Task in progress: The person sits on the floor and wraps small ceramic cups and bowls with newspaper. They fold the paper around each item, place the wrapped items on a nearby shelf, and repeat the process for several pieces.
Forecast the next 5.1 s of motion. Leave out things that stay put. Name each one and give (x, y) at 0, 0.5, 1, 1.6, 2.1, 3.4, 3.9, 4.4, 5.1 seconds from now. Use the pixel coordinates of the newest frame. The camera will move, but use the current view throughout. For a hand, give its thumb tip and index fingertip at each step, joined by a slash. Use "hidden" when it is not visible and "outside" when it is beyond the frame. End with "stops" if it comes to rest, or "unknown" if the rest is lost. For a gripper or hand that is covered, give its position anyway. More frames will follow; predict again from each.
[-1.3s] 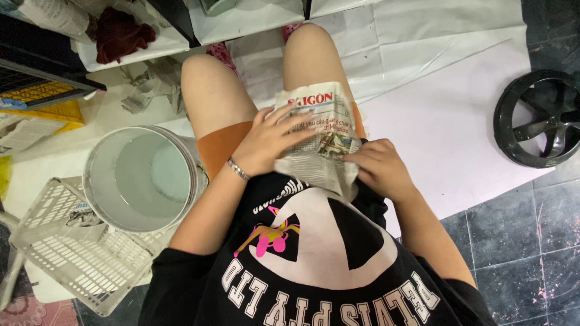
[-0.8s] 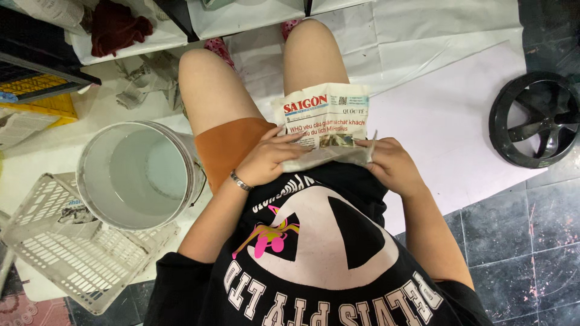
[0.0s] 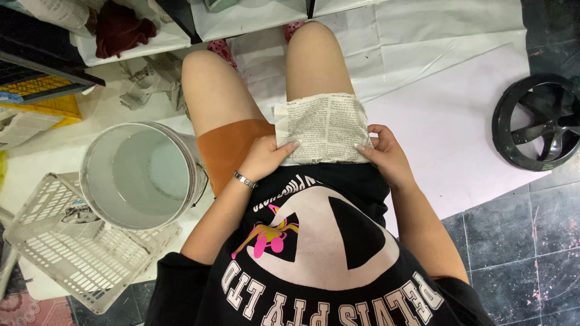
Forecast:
printed newspaper sheet: (322, 129) (323, 125) (322, 128) (321, 129) (349, 115) (336, 122) (334, 119) (331, 117) (316, 76)
left hand: (296, 144)/(294, 142) (293, 140)/(290, 137) (295, 147)/(281, 124) (341, 158)/(342, 121) (341, 165)/(347, 126) (316, 138)/(321, 131) (311, 120)/(308, 113) (308, 117)/(302, 116) (288, 79)/(281, 62)
right hand: (363, 144)/(364, 133) (361, 123)/(366, 118) (359, 126)/(362, 107) (357, 132)/(361, 113) (376, 133)/(403, 106) (362, 141)/(359, 132) (360, 122)/(359, 124) (358, 113)/(360, 110) (343, 86)/(342, 85)

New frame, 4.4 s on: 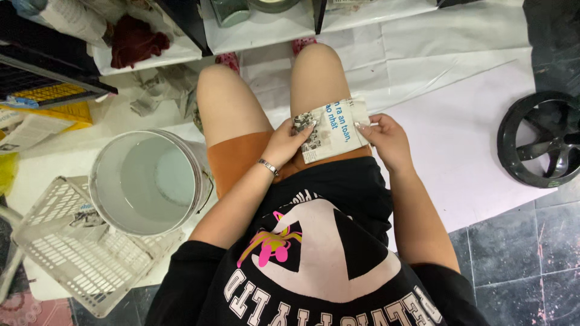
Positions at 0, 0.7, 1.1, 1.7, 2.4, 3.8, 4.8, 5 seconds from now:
printed newspaper sheet: (333, 129) (319, 91) (335, 83) (391, 23) (372, 19) hidden hidden hidden
small glass wrapped in yellow-green newspaper: hidden hidden outside outside outside outside (296, 149) (294, 147)
left hand: (310, 129)/(305, 127) (293, 93)/(286, 77) (287, 89)/(286, 74) (287, 94)/(278, 82) (291, 97)/(289, 87) (294, 104)/(297, 96) (273, 115)/(300, 115) (264, 105)/(299, 101)
right hand: (360, 127)/(362, 123) (346, 101)/(344, 99) (364, 96)/(361, 97) (402, 12)/(395, 21) (397, 10)/(383, 34) outside (290, 95)/(291, 91) (292, 96)/(293, 92)

